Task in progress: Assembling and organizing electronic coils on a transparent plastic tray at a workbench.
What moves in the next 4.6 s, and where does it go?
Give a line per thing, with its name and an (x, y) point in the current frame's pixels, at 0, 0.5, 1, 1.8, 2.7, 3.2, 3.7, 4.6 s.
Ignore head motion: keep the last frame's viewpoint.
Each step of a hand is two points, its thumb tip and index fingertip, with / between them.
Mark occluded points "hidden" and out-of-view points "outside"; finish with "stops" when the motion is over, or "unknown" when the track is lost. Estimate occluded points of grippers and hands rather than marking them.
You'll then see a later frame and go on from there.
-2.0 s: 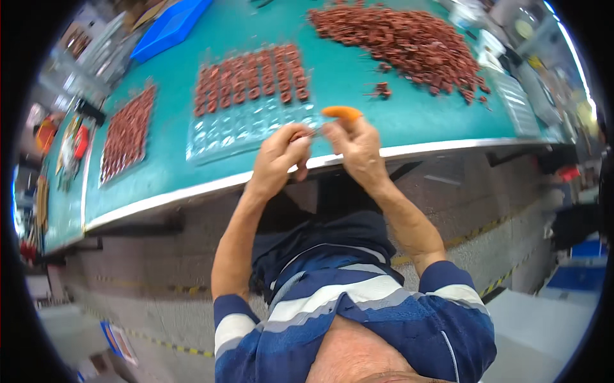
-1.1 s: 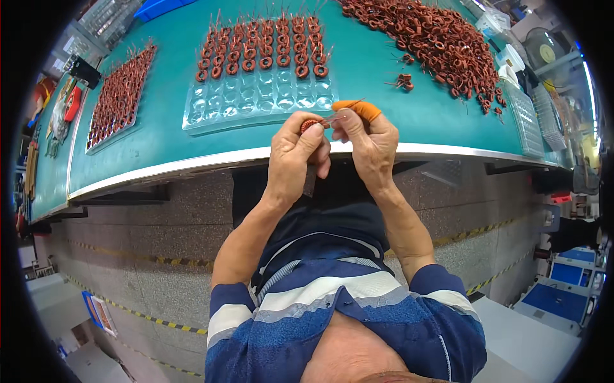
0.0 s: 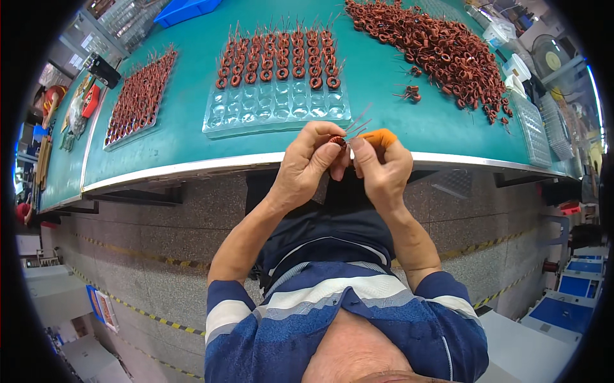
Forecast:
red wire-wound ring coil: (337, 143) (322, 139) hidden hidden (300, 85) stops
red wire-wound ring coil: (412, 92) (412, 92) (410, 88) (408, 80) (374, 98) (343, 116) (336, 113) (323, 139)
left hand: (336, 145)/(340, 134) (328, 138)/(331, 130) (268, 95)/(268, 92) (345, 82)/(340, 73) (338, 111)/(349, 114) (354, 125)/(360, 109) (345, 120)/(345, 102) (334, 140)/(337, 135)
right hand: (354, 141)/(354, 144) (339, 128)/(335, 124) (416, 98)/(416, 87) (428, 71)/(423, 67) (357, 127)/(359, 120) (377, 99)/(371, 103) (353, 123)/(343, 120) (355, 126)/(356, 124)

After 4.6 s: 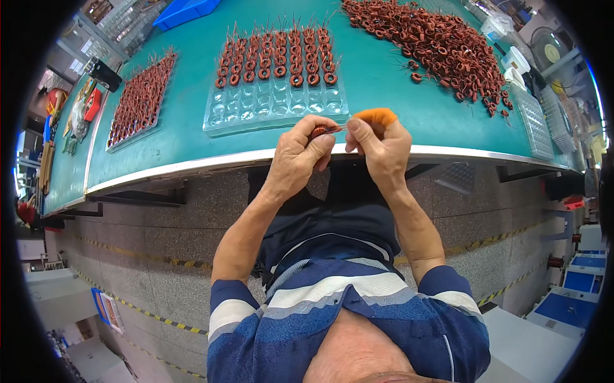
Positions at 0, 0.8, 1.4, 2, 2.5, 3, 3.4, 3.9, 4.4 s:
red wire-wound ring coil: (319, 132) (322, 142) (310, 135) (303, 132) (259, 98) (279, 83) stops
red wire-wound ring coil: (416, 78) (416, 78) (416, 78) (416, 78) (415, 73) (414, 69) (413, 65) (337, 112) (330, 133)
left hand: (331, 134)/(335, 129) (321, 158)/(327, 146) (315, 134)/(317, 123) (312, 127)/(317, 122) (273, 90)/(276, 89) (283, 72)/(279, 69) (305, 77)/(306, 76) (327, 103)/(345, 105) (338, 141)/(334, 127)
right hand: (351, 119)/(353, 118) (339, 135)/(338, 143) (331, 125)/(330, 131) (326, 119)/(325, 123) (405, 82)/(411, 70) (412, 79)/(415, 73) (421, 70)/(427, 62) (362, 115)/(377, 80) (347, 124)/(339, 122)

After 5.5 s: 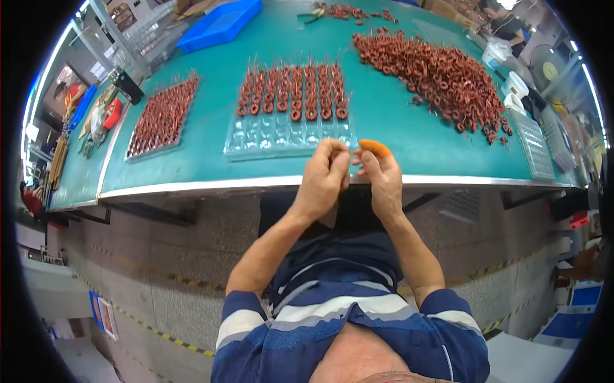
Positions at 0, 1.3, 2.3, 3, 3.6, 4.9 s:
left hand: (347, 155)/(348, 154) (320, 159)/(335, 169) (335, 181)/(339, 181) (330, 171)/(331, 162) (334, 187)/(343, 172) (355, 166)/(359, 164)
right hand: (363, 154)/(358, 147) (353, 160)/(348, 157) (347, 170)/(349, 161) (351, 176)/(343, 183) (357, 174)/(354, 183) (366, 166)/(364, 158)

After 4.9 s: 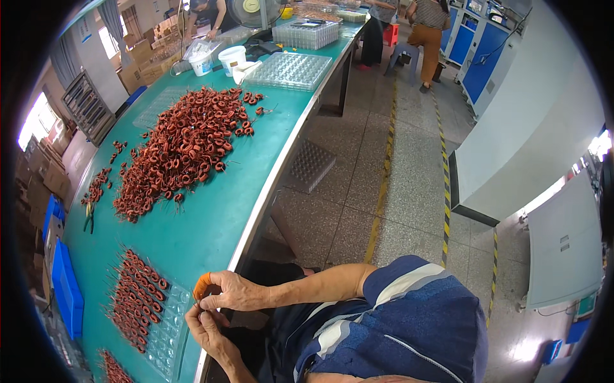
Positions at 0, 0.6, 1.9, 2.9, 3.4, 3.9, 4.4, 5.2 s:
red wire-wound ring coil: hidden (209, 320) (150, 349) hidden hidden hidden hidden (151, 329)
red wire-wound ring coil: hidden hidden (184, 199) (173, 206) (167, 209) (170, 205) (170, 186) (174, 187)
left hand: (199, 313)/(202, 303) (207, 315)/(210, 309) (150, 341)/(147, 341) (143, 326)/(142, 328) (147, 330)/(142, 328) (146, 330)/(146, 331) (135, 337)/(130, 334) (175, 316)/(172, 309)
right hand: (202, 306)/(198, 298) (203, 303)/(201, 304) (192, 199)/(181, 190) (181, 201)/(184, 200) (174, 215)/(172, 203) (169, 202)/(175, 199) (164, 182)/(177, 181) (157, 171)/(166, 181)

